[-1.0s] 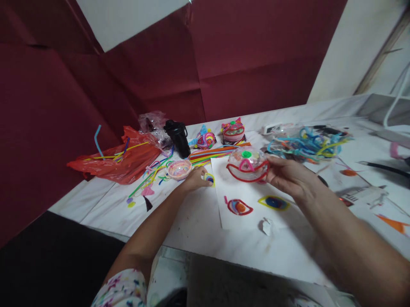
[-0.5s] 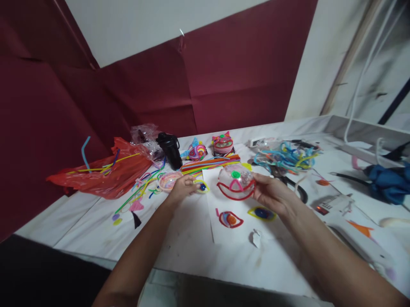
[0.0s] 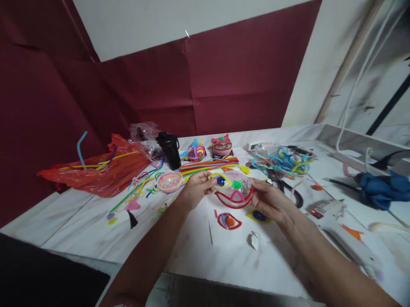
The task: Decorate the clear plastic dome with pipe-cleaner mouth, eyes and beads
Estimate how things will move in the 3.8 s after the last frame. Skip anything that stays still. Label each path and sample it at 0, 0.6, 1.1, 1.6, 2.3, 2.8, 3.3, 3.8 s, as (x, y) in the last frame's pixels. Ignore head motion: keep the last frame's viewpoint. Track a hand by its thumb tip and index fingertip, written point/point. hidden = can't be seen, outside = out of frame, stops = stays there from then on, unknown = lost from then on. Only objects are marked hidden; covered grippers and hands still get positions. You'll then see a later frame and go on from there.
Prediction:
yellow pipe-cleaner eye with blue bead: (220, 181) (221, 183) (219, 186) (220, 189) (225, 192) (227, 194) (226, 196) (227, 198)
left hand: (220, 181)/(212, 177) (221, 183)/(212, 182) (219, 184)/(212, 186) (221, 187)/(212, 185) (225, 189)/(214, 187) (219, 186)/(215, 188) (219, 187)/(216, 187) (221, 189)/(222, 189)

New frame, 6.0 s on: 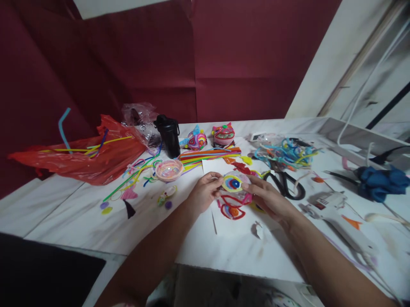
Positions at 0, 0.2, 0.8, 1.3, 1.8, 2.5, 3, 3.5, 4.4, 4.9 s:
left hand: (227, 180)/(220, 178) (227, 180)/(220, 179) (224, 177)/(220, 179) (225, 179)/(219, 180) (227, 181)/(221, 180) (227, 180)/(221, 179) (226, 179)/(221, 180) (230, 181)/(225, 181) (230, 183)/(228, 181) (227, 181)/(229, 182)

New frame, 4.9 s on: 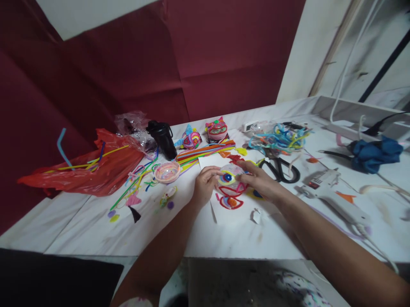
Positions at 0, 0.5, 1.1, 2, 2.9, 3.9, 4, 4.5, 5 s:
clear plastic dome with red pipe-cleaner mouth: (233, 180) (228, 176) (225, 174) (224, 175) (224, 175) (225, 177) (224, 177) (221, 173) (224, 174)
yellow pipe-cleaner eye with blue bead: (227, 177) (221, 170) (215, 168) (216, 169) (217, 169) (216, 171) (215, 170) (211, 168) (213, 168)
left hand: (221, 175)/(224, 176) (219, 173)/(217, 169) (215, 172)/(211, 162) (213, 174)/(215, 160) (215, 175)/(216, 160) (216, 175)/(217, 163) (215, 175)/(217, 163) (213, 171)/(212, 160) (216, 173)/(214, 161)
right hand: (236, 177)/(234, 163) (229, 168)/(229, 159) (224, 164)/(225, 157) (225, 166)/(226, 158) (226, 168)/(226, 158) (226, 168)/(225, 159) (226, 168)/(225, 159) (228, 175)/(224, 155) (234, 189)/(229, 160)

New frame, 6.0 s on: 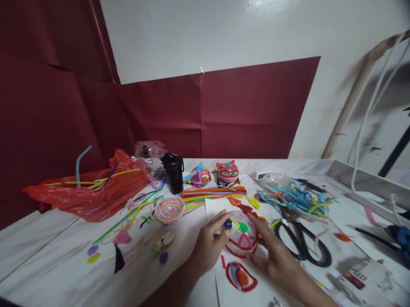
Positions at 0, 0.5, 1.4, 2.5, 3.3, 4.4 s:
left hand: (228, 231)/(233, 213) (228, 231)/(231, 214) (236, 230)/(233, 213) (236, 231)/(231, 212) (236, 235)/(234, 216) (234, 231)/(233, 215)

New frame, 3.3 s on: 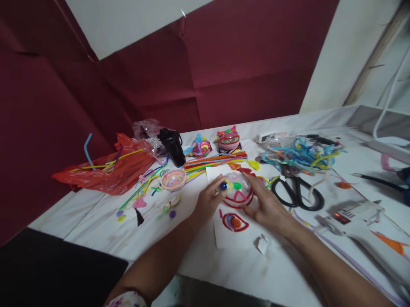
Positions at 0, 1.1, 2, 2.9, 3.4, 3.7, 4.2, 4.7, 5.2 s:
left hand: (227, 193)/(227, 177) (226, 190)/(226, 177) (223, 192)/(225, 179) (226, 193)/(228, 181) (226, 195)/(229, 182) (227, 196)/(229, 183) (226, 196)/(229, 184) (227, 197)/(230, 185) (222, 189)/(225, 176)
right hand: (243, 203)/(242, 174) (242, 204)/(240, 174) (242, 203)/(241, 175) (242, 204)/(240, 175) (242, 205)/(240, 175) (241, 205)/(239, 176) (240, 206)/(238, 178) (235, 190)/(239, 179) (235, 191)/(240, 181)

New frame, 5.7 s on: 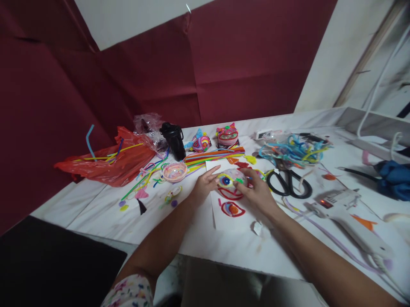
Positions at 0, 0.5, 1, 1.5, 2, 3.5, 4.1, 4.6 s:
clear plastic dome with red pipe-cleaner mouth: (233, 184) (233, 183) (233, 182) (234, 180) (235, 179) (232, 178) stops
yellow pipe-cleaner eye with blue bead: (226, 181) (226, 181) (225, 181) (224, 180) (225, 179) (222, 175) (220, 175) (219, 172)
left hand: (223, 179)/(220, 166) (223, 181)/(217, 178) (222, 180)/(218, 179) (218, 179)/(222, 172) (226, 183)/(227, 170) (224, 178)/(223, 166) stops
right hand: (235, 182)/(239, 172) (235, 183)/(239, 171) (235, 183)/(240, 170) (235, 182)/(242, 168) (235, 181)/(244, 166) (237, 188)/(236, 167) (240, 187)/(237, 167) (236, 184)/(234, 165)

